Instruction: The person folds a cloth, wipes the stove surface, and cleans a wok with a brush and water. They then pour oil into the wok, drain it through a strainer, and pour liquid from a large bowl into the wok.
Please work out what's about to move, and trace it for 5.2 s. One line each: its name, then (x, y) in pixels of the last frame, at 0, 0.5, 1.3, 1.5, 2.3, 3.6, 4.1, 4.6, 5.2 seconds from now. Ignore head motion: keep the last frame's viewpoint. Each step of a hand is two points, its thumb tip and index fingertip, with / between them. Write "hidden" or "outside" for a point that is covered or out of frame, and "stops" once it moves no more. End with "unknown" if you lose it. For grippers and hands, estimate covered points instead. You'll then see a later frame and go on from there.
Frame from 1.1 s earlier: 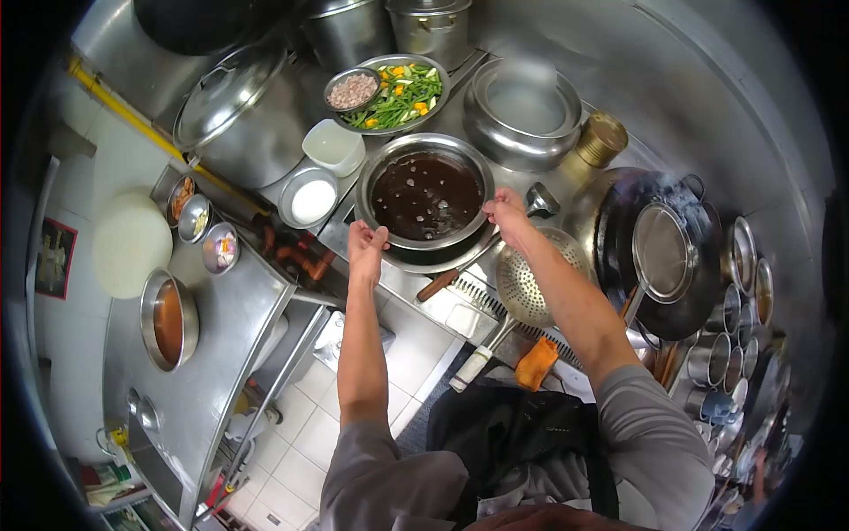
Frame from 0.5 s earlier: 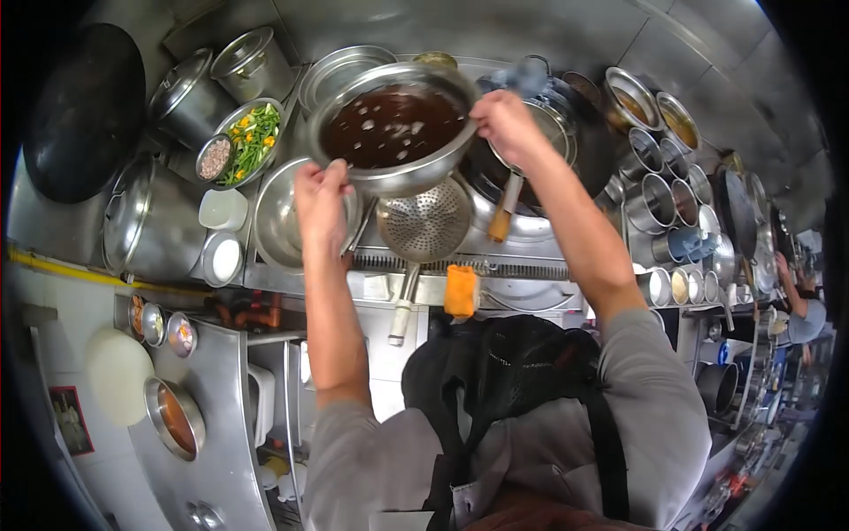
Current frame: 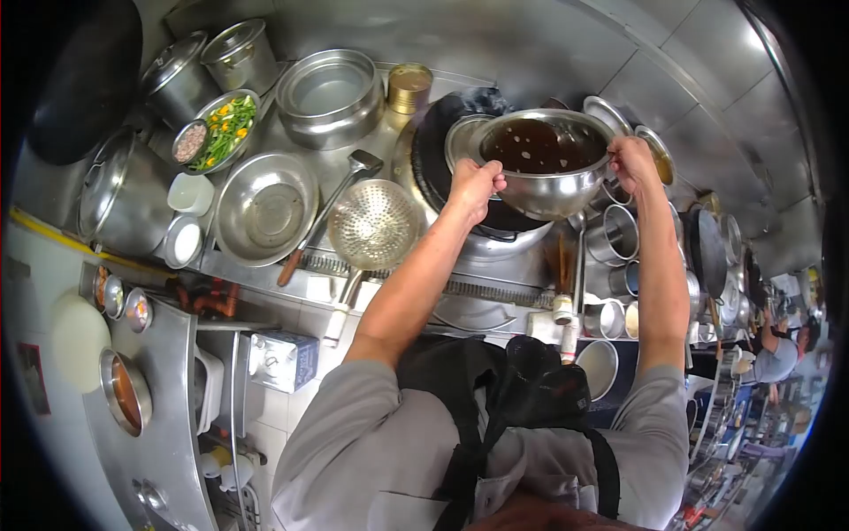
large steel bowl: (547, 159) (567, 172) (567, 143) (567, 136) (568, 118) (263, 195) stops
fine mesh strainer with wooden handle: (471, 141) (471, 141) (471, 141) (471, 141) (471, 141) (471, 141) (492, 156) (528, 128) (372, 133)
left hand: (501, 162)/(494, 168) (534, 182)/(535, 186) (533, 175)/(537, 177) (537, 175)/(541, 176) (548, 167)/(551, 170) (240, 245)/(224, 246) (463, 234)/(460, 239) (502, 234)/(495, 232) (352, 284)/(350, 277)
right hand: (609, 142)/(611, 144) (621, 145)/(623, 146) (596, 94)/(598, 100) (586, 85)/(592, 84) (575, 63)/(580, 59) (306, 204)/(299, 191) (526, 293)/(521, 284) (536, 306)/(530, 296) (534, 331)/(530, 321)

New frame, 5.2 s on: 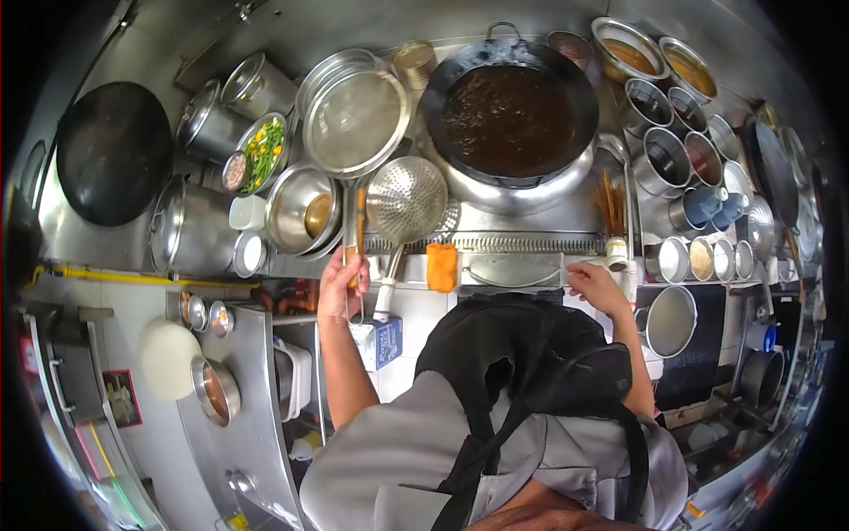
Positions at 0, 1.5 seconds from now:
left hand: (357, 257)/(359, 251) (599, 481)/(620, 482)
right hand: (571, 280)/(569, 270) outside

